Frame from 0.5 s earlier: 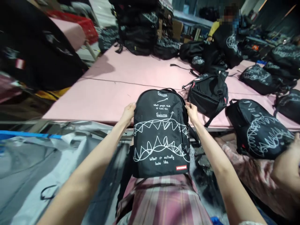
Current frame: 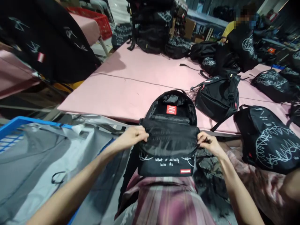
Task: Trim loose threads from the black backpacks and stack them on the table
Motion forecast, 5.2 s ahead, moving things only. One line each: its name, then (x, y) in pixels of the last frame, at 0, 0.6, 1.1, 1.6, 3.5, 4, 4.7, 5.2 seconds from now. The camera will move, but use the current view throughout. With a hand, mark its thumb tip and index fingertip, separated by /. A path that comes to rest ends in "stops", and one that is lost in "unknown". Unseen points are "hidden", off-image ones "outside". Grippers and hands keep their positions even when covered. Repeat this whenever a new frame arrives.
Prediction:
black backpack with white print: (169, 136) (168, 135) (169, 140) (171, 139) hidden (170, 140) (175, 133) (177, 129)
small thread snips: (206, 141) (198, 147) (198, 152) (197, 124) hidden hidden (209, 130) (205, 131)
left hand: (149, 132)/(145, 139) (134, 127)/(135, 132) (173, 129)/(172, 128) (173, 132)/(174, 132) unknown
right hand: (198, 142)/(198, 143) (193, 149)/(194, 152) (194, 153)/(192, 157) (190, 125)/(186, 124) unknown

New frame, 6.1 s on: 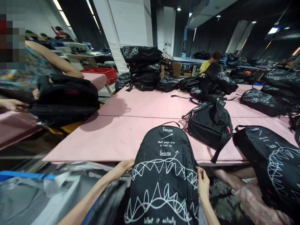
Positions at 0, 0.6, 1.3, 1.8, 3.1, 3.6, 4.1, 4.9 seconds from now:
black backpack with white print: (164, 178) (161, 182) (166, 184) (141, 196) (149, 202) (150, 187) stops
small thread snips: (202, 175) (186, 189) (216, 196) (215, 170) (174, 215) hidden hidden (138, 224)
right hand: (199, 171)/(196, 169) (184, 187)/(180, 183) (206, 188)/(205, 186) (202, 166)/(198, 163) (161, 217)/(161, 217) outside outside (151, 217)/(135, 219)

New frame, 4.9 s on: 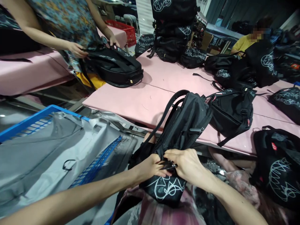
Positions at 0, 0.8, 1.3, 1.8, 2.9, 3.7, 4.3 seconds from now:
black backpack with white print: (178, 144) (170, 146) (151, 140) (180, 144) (175, 152) (184, 144) (191, 139)
small thread snips: (168, 164) (219, 142) (184, 139) hidden (180, 159) (182, 198) (190, 167)
left hand: (173, 168)/(169, 171) (165, 144)/(160, 144) (133, 139)/(134, 139) (155, 116)/(157, 112) (183, 138)/(199, 129) (181, 171)/(173, 165) (184, 155)/(177, 166)
right hand: (178, 163)/(165, 161) (205, 137)/(200, 136) (181, 136)/(177, 132) (192, 157)/(180, 148) (183, 161)/(179, 162) (186, 181)/(184, 184) (199, 162)/(195, 164)

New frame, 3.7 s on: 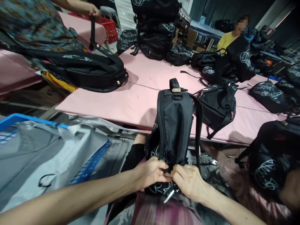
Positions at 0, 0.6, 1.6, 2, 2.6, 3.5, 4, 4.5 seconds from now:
black backpack with white print: (172, 141) (179, 134) (200, 114) (198, 112) (194, 108) (191, 105) (199, 106) (195, 112)
small thread snips: (172, 193) (179, 162) (226, 141) (256, 128) (233, 102) (256, 85) (244, 78) (279, 47)
left hand: (170, 167)/(162, 162) (172, 152)/(166, 163) (191, 109)/(188, 108) (184, 107)/(184, 103) (186, 109)/(186, 107) (175, 24)/(181, 22) (212, 102)/(222, 89) (194, 108)/(204, 90)
right hand: (175, 176)/(173, 179) (187, 156)/(183, 158) (194, 155)/(189, 156) (239, 118)/(239, 111) (220, 97)/(225, 92) (250, 80)/(249, 94) (245, 82)/(242, 86) (255, 38)/(237, 60)

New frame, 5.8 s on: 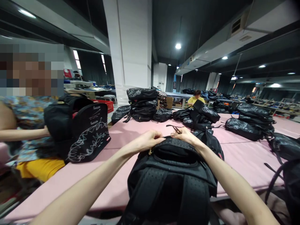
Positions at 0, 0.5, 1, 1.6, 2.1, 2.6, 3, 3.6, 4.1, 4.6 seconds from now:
black backpack with white print: (171, 182) (170, 177) (177, 175) (183, 174) (172, 175) (180, 191) outside (157, 212) (159, 210) (158, 209)
small thread snips: (177, 130) (193, 132) (201, 133) (228, 166) (205, 154) (222, 169) (188, 160) (182, 195) (184, 196) (187, 205)
left hand: (168, 140)/(160, 145) (166, 132)/(163, 139) (194, 170)/(192, 173) (194, 151)/(185, 154) (152, 147)/(148, 158) (171, 177)/(179, 176) (157, 157)/(165, 162) (145, 194)/(156, 201) (146, 193)/(147, 193) (178, 209)/(179, 213)
right hand: (169, 136)/(176, 139) (186, 138)/(193, 141) (194, 135)/(192, 141) (216, 162)/(210, 172) (196, 156)/(195, 154) (209, 166)/(205, 164) (182, 159)/(181, 163) (175, 197)/(177, 201) (177, 195)/(183, 204) (182, 204)/(182, 201)

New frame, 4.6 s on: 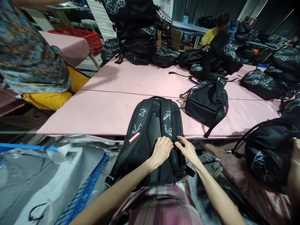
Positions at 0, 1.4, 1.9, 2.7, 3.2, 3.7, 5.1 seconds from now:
black backpack with white print: (155, 142) (154, 141) (157, 125) (160, 124) (159, 127) (159, 129) (154, 139)
small thread snips: (181, 143) (176, 128) (182, 107) hidden hidden hidden hidden
left hand: (173, 145)/(173, 147) (145, 91)/(148, 91) (165, 86)/(167, 84) (182, 94)/(176, 98) (181, 93)/(177, 98) (143, 121)/(145, 109) (130, 103)/(132, 106)
right hand: (176, 143)/(177, 140) (171, 127)/(172, 129) (179, 103)/(182, 104) (189, 110)/(183, 115) (189, 113)/(181, 118) (189, 112)/(182, 117) (188, 115)/(184, 118)

